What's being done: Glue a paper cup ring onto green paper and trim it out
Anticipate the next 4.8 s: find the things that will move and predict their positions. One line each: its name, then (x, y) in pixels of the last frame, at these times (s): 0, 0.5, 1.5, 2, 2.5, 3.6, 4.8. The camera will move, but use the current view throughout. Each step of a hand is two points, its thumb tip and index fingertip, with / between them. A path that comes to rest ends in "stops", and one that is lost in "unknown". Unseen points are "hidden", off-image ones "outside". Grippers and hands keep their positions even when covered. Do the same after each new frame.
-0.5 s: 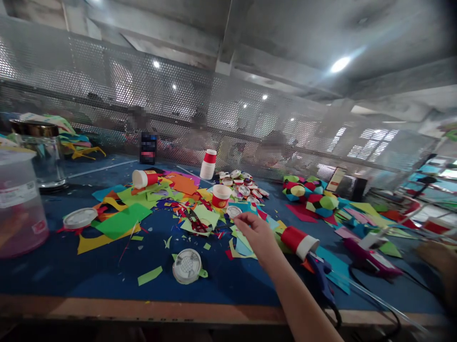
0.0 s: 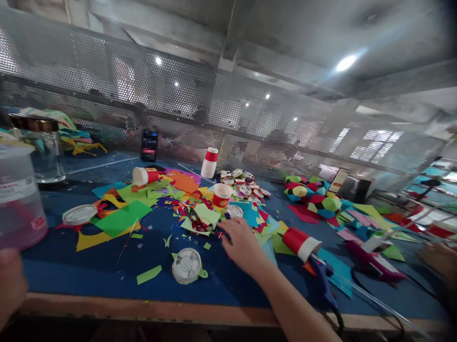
small dark scissors: (196, 220) (196, 220) (193, 216) hidden hidden (209, 217) (209, 217)
light green paper sheet: (202, 218) (202, 218) (202, 218) (200, 215) (186, 221) stops
right hand: (225, 235)/(216, 226) (218, 223)/(216, 213) (195, 216)/(201, 224) (204, 199)/(208, 207) (216, 197)/(217, 197) (234, 192)/(237, 187) (242, 187)/(246, 184)

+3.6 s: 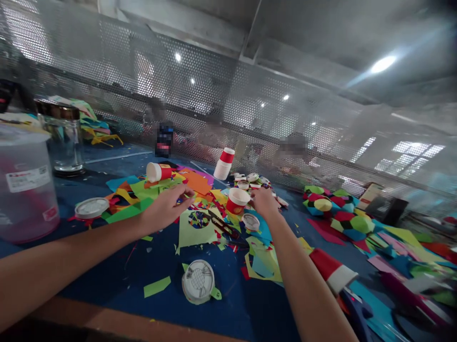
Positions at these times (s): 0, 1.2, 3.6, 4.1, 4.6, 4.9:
small dark scissors: (224, 226) (224, 226) (238, 209) (240, 208) (230, 210) (235, 214)
light green paper sheet: (196, 229) (196, 229) (201, 202) (202, 198) (203, 207) (206, 189)
left hand: (194, 198)/(193, 197) (196, 199)/(195, 204) (190, 186)/(193, 185) (188, 190)/(191, 186) (199, 197)/(198, 196) (197, 196)/(189, 203)
right hand: (250, 199)/(252, 193) (258, 194)/(262, 191) (217, 211)/(227, 216) (237, 200)/(234, 211) (210, 214)/(223, 222) (234, 202)/(227, 212)

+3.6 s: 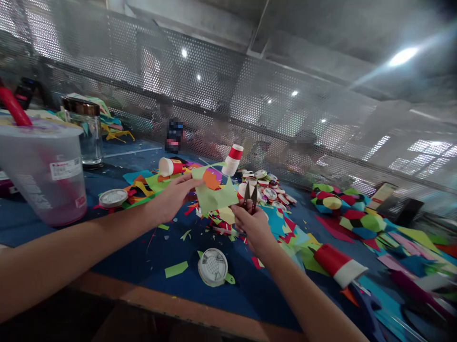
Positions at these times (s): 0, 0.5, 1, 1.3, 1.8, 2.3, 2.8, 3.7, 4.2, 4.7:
small dark scissors: (250, 202) (252, 202) (243, 204) (247, 207) (224, 217) (229, 212) (237, 211) (229, 214) stops
light green paper sheet: (216, 195) (216, 191) (218, 199) (220, 182) (221, 170) (241, 187) (220, 197) (220, 198) (222, 198) (223, 202)
left hand: (205, 180)/(207, 179) (202, 184)/(205, 180) (214, 190)/(212, 189) (211, 190)/(203, 196) (213, 184)/(207, 188) (221, 201)/(214, 204) (220, 204)/(214, 209) (218, 203)/(212, 211) (218, 202)/(213, 210) (220, 208)/(215, 215)
right hand: (230, 204)/(239, 209) (251, 194)/(246, 205) (224, 206)/(236, 215) (247, 196)/(239, 206) (222, 209)/(216, 216) (227, 209)/(220, 214) (227, 207)/(223, 220) (236, 204)/(220, 226) stops

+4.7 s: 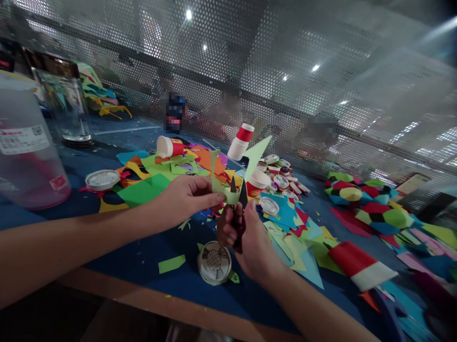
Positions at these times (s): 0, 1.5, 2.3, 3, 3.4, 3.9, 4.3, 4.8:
small dark scissors: (239, 204) (233, 210) (230, 206) (230, 207) (231, 207) (230, 210) stops
light green paper sheet: (230, 191) (224, 192) (211, 193) (214, 191) (216, 191) (218, 185) (225, 186) (221, 188)
right hand: (246, 194)/(227, 221) (242, 195)/(218, 221) (233, 197)/(224, 230) (235, 199)/(223, 230) (236, 197)/(222, 228) (238, 200)/(218, 229) (239, 201)/(219, 228) (238, 201)/(221, 231)

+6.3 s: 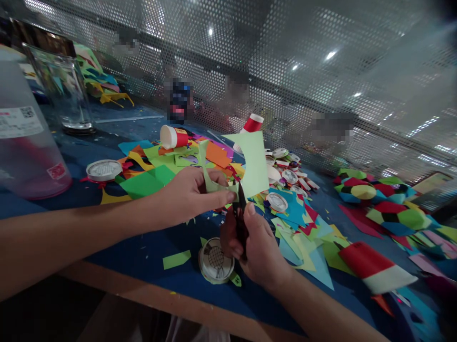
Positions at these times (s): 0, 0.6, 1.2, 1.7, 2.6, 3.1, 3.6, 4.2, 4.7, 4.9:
small dark scissors: (240, 209) (242, 202) (269, 199) (248, 198) (243, 207) (240, 204) stops
light green paper sheet: (244, 173) (217, 187) (231, 190) (229, 179) (229, 189) (229, 188) (229, 195) (231, 199) stops
left hand: (235, 196)/(220, 202) (235, 200)/(215, 206) (230, 198)/(222, 205) (229, 190)/(226, 197) (226, 194)/(213, 202) (226, 194)/(214, 202) (224, 199)/(207, 205) (223, 206)/(211, 212) (225, 207)/(218, 214) (226, 206)/(217, 214)
right hand: (244, 199)/(232, 234) (249, 196)/(235, 233) (238, 196)/(250, 208) (248, 194)/(246, 203) (241, 203)/(236, 219) (239, 205)/(234, 215) (238, 207)/(237, 215) (237, 208)/(236, 217) (234, 208)/(236, 221) (240, 204)/(238, 218)

